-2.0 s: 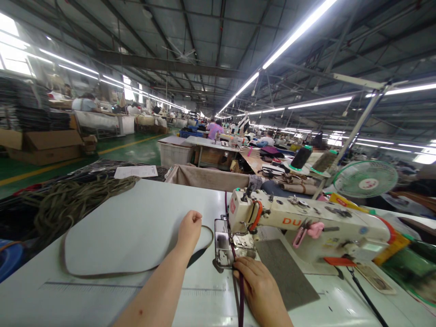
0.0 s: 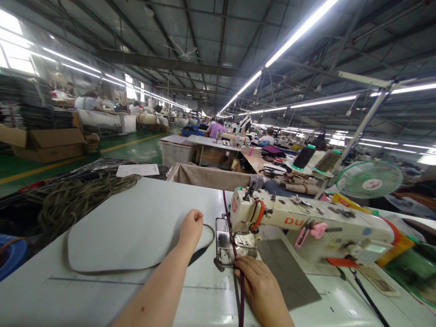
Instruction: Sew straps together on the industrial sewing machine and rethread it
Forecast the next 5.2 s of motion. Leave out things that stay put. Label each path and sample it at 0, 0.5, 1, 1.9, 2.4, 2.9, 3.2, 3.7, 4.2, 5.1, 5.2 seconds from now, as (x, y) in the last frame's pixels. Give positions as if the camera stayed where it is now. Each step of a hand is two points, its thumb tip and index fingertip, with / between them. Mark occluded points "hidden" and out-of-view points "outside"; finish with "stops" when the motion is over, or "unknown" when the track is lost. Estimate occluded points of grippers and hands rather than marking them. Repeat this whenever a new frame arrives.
olive webbing strap: (107, 272) (107, 272) (107, 272) (107, 272) (107, 272) (107, 272) (107, 272) (101, 280) (97, 283) (91, 283) (91, 286)
left hand: (198, 219)/(202, 216) (198, 219)/(202, 216) (198, 220)/(202, 216) (199, 220)/(203, 218) (198, 221)/(202, 217) (196, 225)/(203, 217) (197, 228)/(205, 219) (206, 224)/(205, 225) (197, 211)/(200, 212) (192, 206)/(195, 211) (191, 208)/(195, 212)

